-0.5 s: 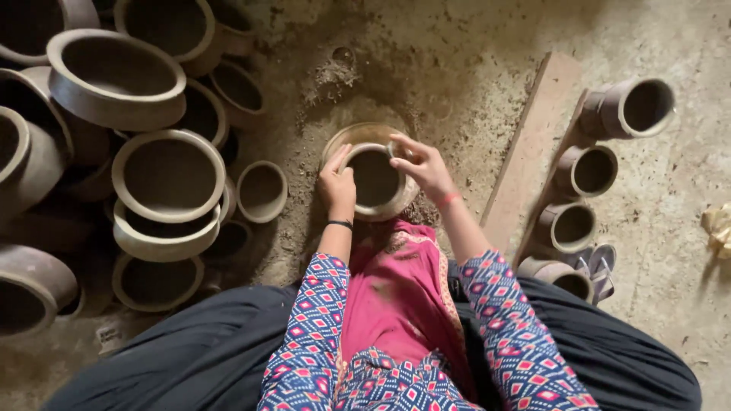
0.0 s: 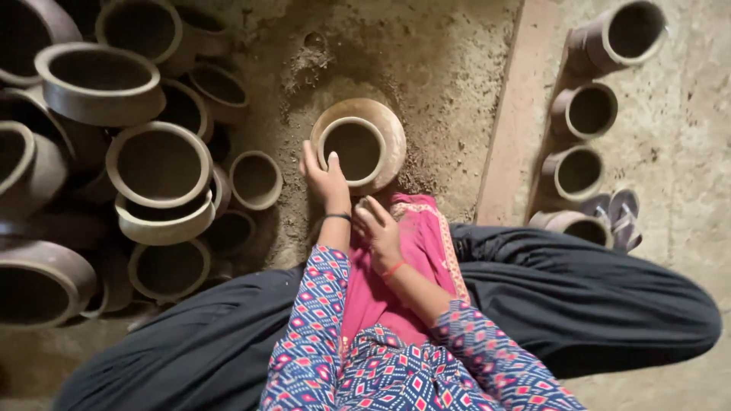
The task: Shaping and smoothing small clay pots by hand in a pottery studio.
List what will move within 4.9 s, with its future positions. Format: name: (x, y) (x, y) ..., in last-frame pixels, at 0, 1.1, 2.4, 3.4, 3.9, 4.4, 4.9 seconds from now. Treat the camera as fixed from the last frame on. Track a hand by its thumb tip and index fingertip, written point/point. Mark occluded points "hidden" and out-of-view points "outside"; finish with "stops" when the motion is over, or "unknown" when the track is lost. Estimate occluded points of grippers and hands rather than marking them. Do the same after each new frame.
small clay pot: (353, 153) (419, 335) (392, 248) (72, 268) (91, 260) (107, 264) (122, 266)
metal ring scraper: (362, 210) (466, 291) hidden (390, 229) (385, 231) stops
wide clay pot: (40, 285) (40, 285) (40, 285) (40, 285) (40, 285) (40, 285) (17, 311)
left hand: (332, 156)/(310, 140) (327, 290)/(387, 314) (294, 243)/(352, 228) (16, 290)/(28, 270) (42, 263)/(50, 263) (70, 267)/(66, 267) (84, 263)/(58, 273)
right hand: (363, 207)/(369, 191) (458, 329)/(442, 276) (411, 273)/(398, 231) (398, 212)/(372, 219) (394, 214)/(369, 222) stops

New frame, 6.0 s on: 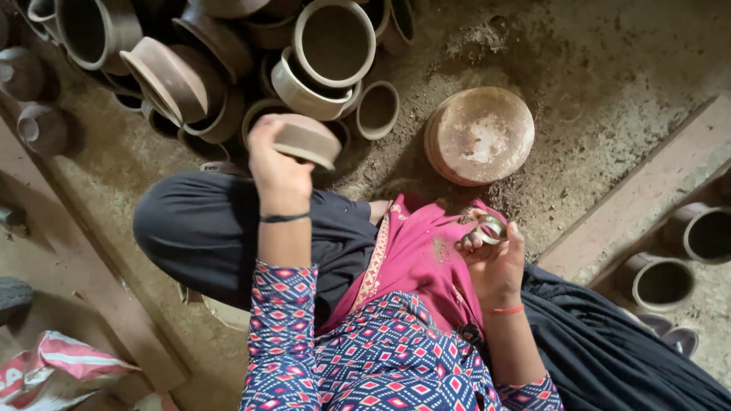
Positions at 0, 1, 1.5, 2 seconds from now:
small clay pot: (299, 139) (274, 186) (312, 141) (386, 150)
metal ring scraper: (489, 229) hidden hidden outside
left hand: (273, 124)/(274, 116) (395, 137)/(379, 120) (368, 129)/(349, 120) (462, 134)/(447, 111)
right hand: (514, 223)/(478, 213) (469, 208)/(470, 196) (589, 146)/(602, 144) outside

